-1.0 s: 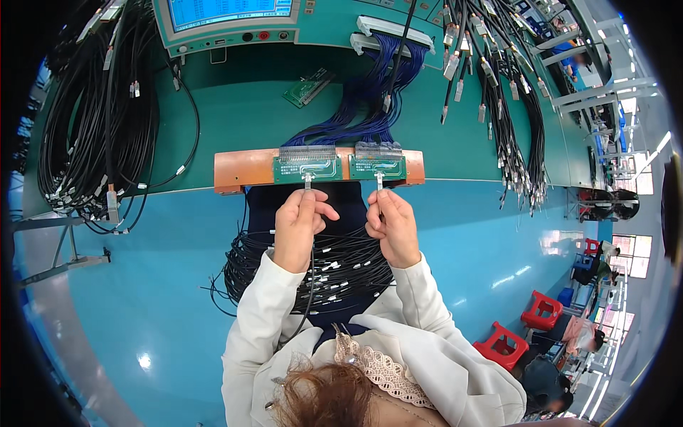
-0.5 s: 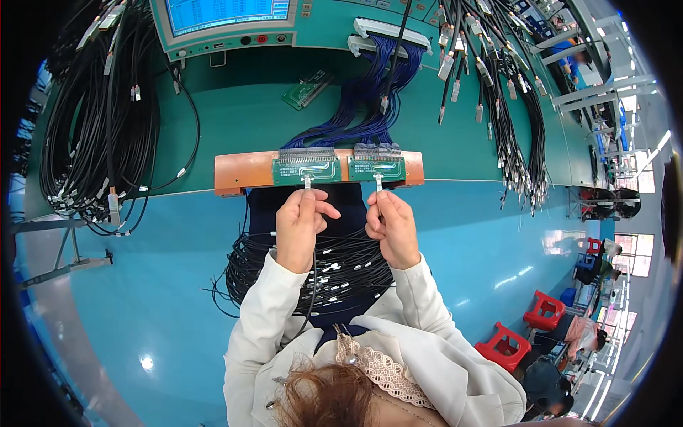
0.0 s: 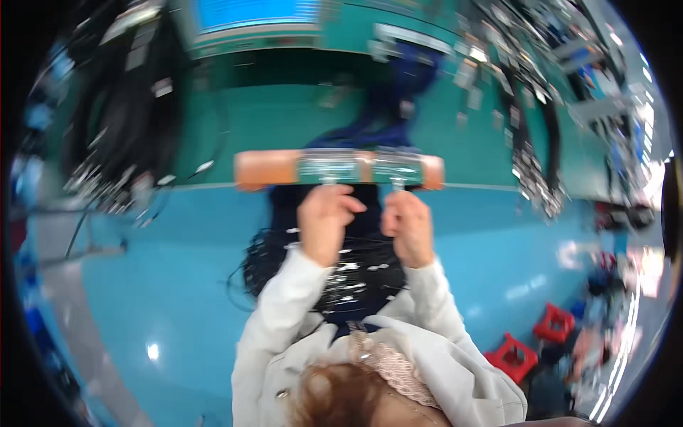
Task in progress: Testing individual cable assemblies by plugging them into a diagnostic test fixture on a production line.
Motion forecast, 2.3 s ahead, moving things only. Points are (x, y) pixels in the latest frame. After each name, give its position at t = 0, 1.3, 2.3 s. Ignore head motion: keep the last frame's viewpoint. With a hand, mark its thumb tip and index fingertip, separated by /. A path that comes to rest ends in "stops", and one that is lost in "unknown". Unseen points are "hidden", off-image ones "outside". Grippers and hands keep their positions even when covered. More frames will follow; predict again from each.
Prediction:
black cable with metal connectors: hidden (165, 276) (359, 357)
left hand: (338, 194)/(347, 192) (207, 274)/(211, 267) (90, 291)/(89, 279)
right hand: (400, 195)/(388, 202) (220, 165)/(203, 179) (551, 245)/(542, 236)

